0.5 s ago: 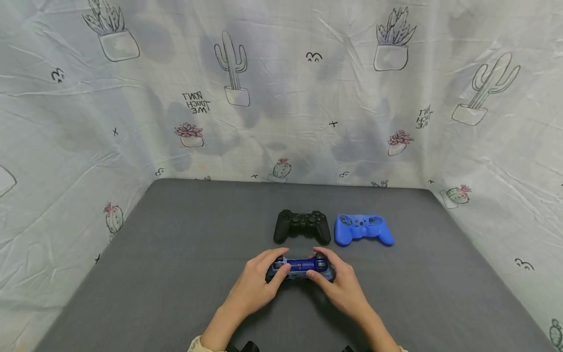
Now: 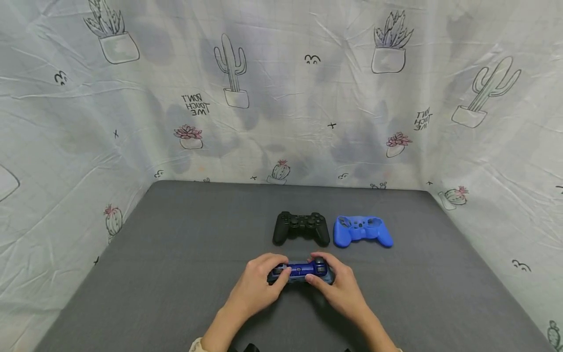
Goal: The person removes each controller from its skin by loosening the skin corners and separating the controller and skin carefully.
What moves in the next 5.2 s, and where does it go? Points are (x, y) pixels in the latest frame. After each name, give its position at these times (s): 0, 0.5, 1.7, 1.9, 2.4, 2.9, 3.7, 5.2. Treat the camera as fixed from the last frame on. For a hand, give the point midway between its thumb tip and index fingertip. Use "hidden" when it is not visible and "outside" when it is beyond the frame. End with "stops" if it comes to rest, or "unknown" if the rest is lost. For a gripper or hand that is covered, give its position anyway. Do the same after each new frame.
left hand: (288, 269) (288, 267) (276, 257) (279, 260) (269, 260) (262, 266) (256, 270) (264, 267)

